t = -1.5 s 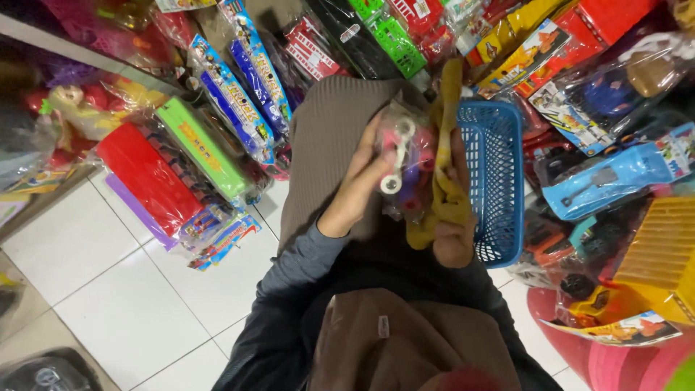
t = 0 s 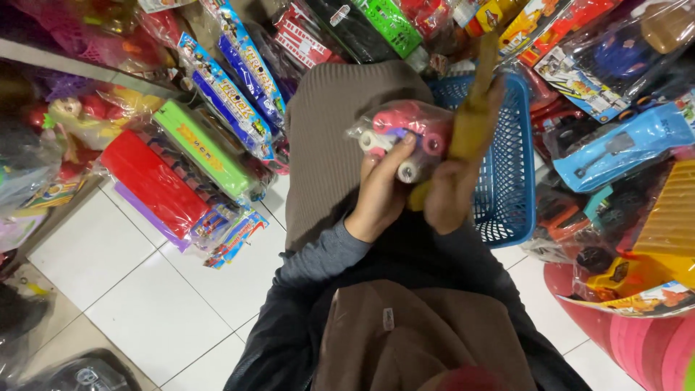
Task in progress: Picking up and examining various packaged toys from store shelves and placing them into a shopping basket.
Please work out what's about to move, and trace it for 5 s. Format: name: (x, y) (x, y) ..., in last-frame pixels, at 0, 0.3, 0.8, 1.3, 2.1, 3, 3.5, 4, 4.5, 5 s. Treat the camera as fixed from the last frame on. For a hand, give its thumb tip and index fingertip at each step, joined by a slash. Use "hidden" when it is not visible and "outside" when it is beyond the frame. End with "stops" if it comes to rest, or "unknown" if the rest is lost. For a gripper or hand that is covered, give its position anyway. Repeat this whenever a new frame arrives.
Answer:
pink toy binoculars in clear plastic bag: (404, 139) (413, 144) (408, 144) (407, 131) (391, 135) (399, 141) (418, 157) (436, 154) (414, 133) (419, 149)
yellow cloth: (470, 128) (479, 105) (467, 109) (462, 142) (434, 153) (440, 132) (460, 132) (482, 129) (464, 169) (447, 136)
left hand: (408, 140)/(413, 121) (419, 150)/(413, 123) (422, 160)/(384, 126) (427, 152)/(385, 120) (418, 163)/(370, 104) (414, 159)/(404, 120) (425, 190)/(432, 145) (433, 208)/(403, 100) (436, 180)/(390, 89) (432, 169)/(412, 110)
right hand: (457, 156)/(472, 116) (469, 142)/(468, 134) (480, 150)/(475, 141) (457, 181)/(460, 172) (439, 181)/(442, 148) (411, 180)/(413, 124) (456, 152)/(460, 103) (493, 170)/(496, 123) (495, 216)/(480, 133) (434, 172)/(428, 126)

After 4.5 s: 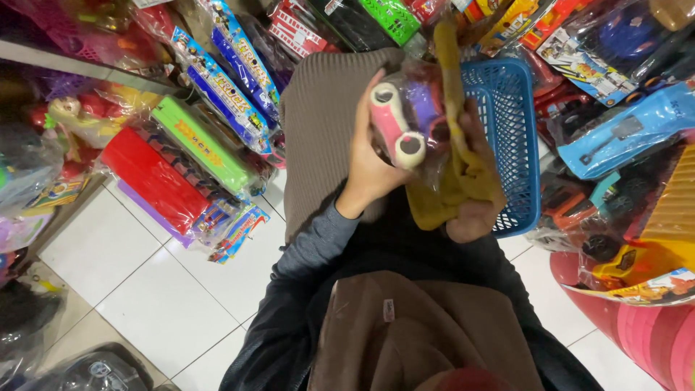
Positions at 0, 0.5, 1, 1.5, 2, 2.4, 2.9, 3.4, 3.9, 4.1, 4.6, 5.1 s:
pink toy binoculars in clear plastic bag: (407, 122) (413, 138) (415, 141) (430, 134) (429, 136) (411, 129) (409, 129) (406, 121) (402, 116) (380, 102) (390, 122) (391, 127)
yellow cloth: (456, 157) (439, 124) (441, 143) (491, 111) (480, 103) (454, 119) (443, 97) (436, 97) (440, 110) (419, 109) stops
left hand: (430, 170)/(381, 77) (426, 158)/(404, 97) (426, 168)/(412, 98) (432, 168)/(434, 106) (442, 174)/(410, 87) (412, 134)/(379, 89) (431, 154)/(395, 76) (418, 140)/(396, 80) (377, 108)/(381, 75) (380, 104)/(373, 73) (365, 106)/(379, 85) (370, 103)/(389, 86)
right hand: (487, 205)/(473, 120) (426, 162)/(419, 114) (451, 164)/(445, 114) (556, 139)/(516, 92) (464, 143)/(483, 107) (445, 156)/(447, 113) (443, 136)/(447, 89) (440, 134)/(438, 84) (432, 143)/(440, 89) (410, 159)/(412, 110) (402, 151)/(404, 104) (409, 161)/(388, 121)

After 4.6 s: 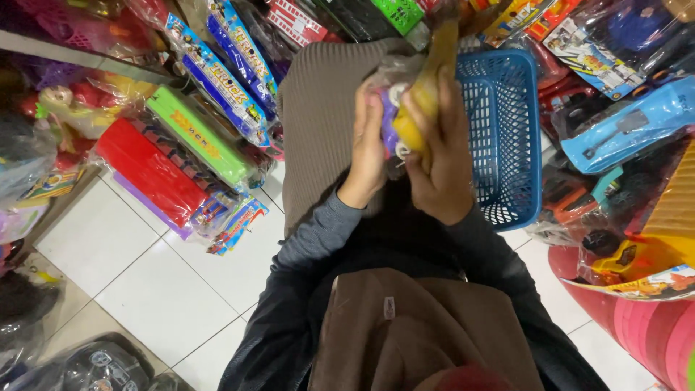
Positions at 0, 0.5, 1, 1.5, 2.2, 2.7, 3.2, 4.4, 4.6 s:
pink toy binoculars in clear plastic bag: (392, 114) (392, 119) (384, 116) (399, 113) (381, 105) (388, 114) (374, 111) (368, 143) (359, 110)
yellow cloth: (426, 98) (421, 97) (417, 107) (445, 107) (431, 117) (432, 137) (492, 105) (465, 109) (433, 130)
left hand: (365, 97)/(380, 75) (371, 94)/(391, 76) (365, 92)/(388, 76) (374, 89)/(394, 74) (380, 114)/(389, 91) (375, 111)/(386, 94) (366, 120)/(355, 85) (340, 111)/(367, 89) (327, 84)/(350, 71)
right hand: (405, 145)/(406, 96) (411, 156)/(390, 114) (414, 170)/(388, 136) (432, 156)/(425, 107) (440, 156)/(443, 103) (440, 171)/(438, 114) (585, 122)/(549, 75) (511, 108)/(485, 78) (471, 118)/(455, 92)

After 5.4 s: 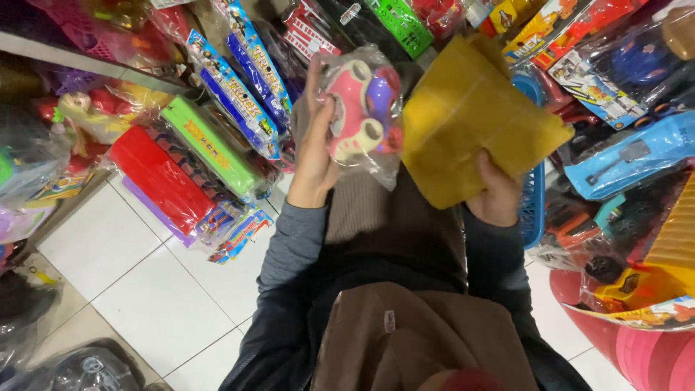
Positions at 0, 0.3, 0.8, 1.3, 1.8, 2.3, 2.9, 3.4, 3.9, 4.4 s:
pink toy binoculars in clear plastic bag: (362, 112) (419, 136) (405, 123) (428, 153) (425, 152) (412, 166) (410, 153) (399, 145) (428, 157) (424, 158)
yellow cloth: (476, 122) (496, 109) (458, 145) (490, 124) (468, 140) (440, 132) (465, 154) (456, 143) (495, 130) (487, 124)
left hand: (330, 98)/(330, 65) (398, 128)/(384, 87) (406, 128)/(390, 83) (424, 158)/(395, 102) (444, 195)/(411, 110) (427, 177)/(413, 126) (429, 175)/(402, 104) (391, 146)/(358, 105) (415, 170)/(386, 119) (420, 179)/(410, 136)
right hand: (470, 160)/(482, 120) (496, 156)/(486, 106) (465, 171)/(474, 130) (466, 171)/(450, 144) (472, 166)/(475, 108) (426, 184)/(433, 124) (457, 175)/(462, 123) (438, 182)/(443, 148) (497, 168)/(505, 135) (481, 163)/(495, 130)

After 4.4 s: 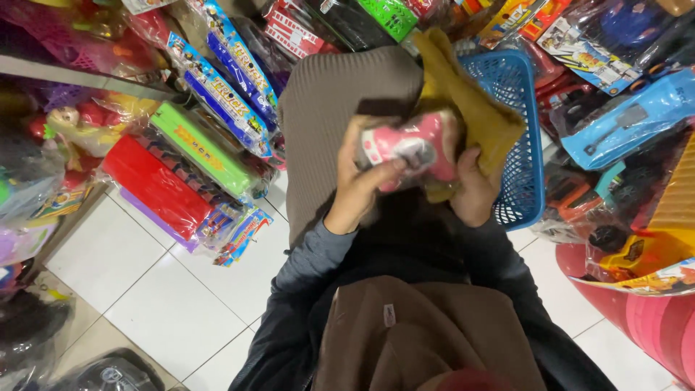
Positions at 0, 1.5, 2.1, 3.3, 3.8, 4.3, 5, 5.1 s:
pink toy binoculars in clear plastic bag: (410, 150) (376, 138) (424, 157) (401, 139) (395, 137) (423, 159) (409, 150) (410, 150)
yellow cloth: (474, 111) (425, 161) (485, 120) (466, 128) (440, 145) (474, 139) (467, 135) (473, 128)
left hand: (408, 171)/(396, 129) (374, 147)/(358, 100) (406, 175)/(391, 132) (400, 161)/(373, 137) (399, 157)/(365, 95) (412, 172)/(395, 117) (404, 158)/(379, 106) (402, 153)/(380, 103)
right hand: (471, 151)/(483, 117) (419, 200)/(430, 137) (493, 149)/(480, 106) (444, 162)/(462, 131) (420, 190)/(432, 146) (463, 181)/(473, 125) (434, 183)/(448, 142) (458, 176)/(451, 136)

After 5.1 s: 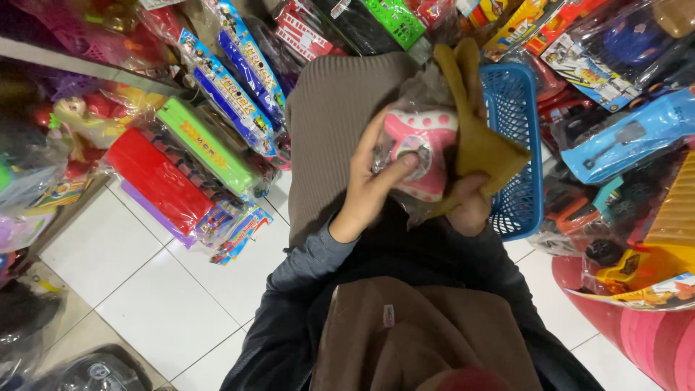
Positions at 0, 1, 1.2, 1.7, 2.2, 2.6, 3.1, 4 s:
pink toy binoculars in clear plastic bag: (418, 150) (413, 150) (415, 135) (394, 136) (427, 141) (425, 123) (419, 145) (423, 48)
yellow cloth: (481, 133) (474, 135) (485, 128) (441, 129) (480, 130) (473, 137) (454, 101) (467, 124)
left hand: (411, 153)/(391, 101) (418, 158)/(359, 94) (417, 180)/(371, 101) (417, 163)/(389, 107) (434, 178)/(399, 98) (427, 163)/(401, 88) (434, 147)/(416, 102) (434, 65)/(416, 20)
right hand: (464, 179)/(459, 139) (473, 165)/(471, 123) (485, 158)/(489, 119) (427, 179)/(442, 119) (467, 161)/(465, 120) (484, 159)/(475, 111) (435, 152)/(444, 93) (480, 141)/(474, 111)

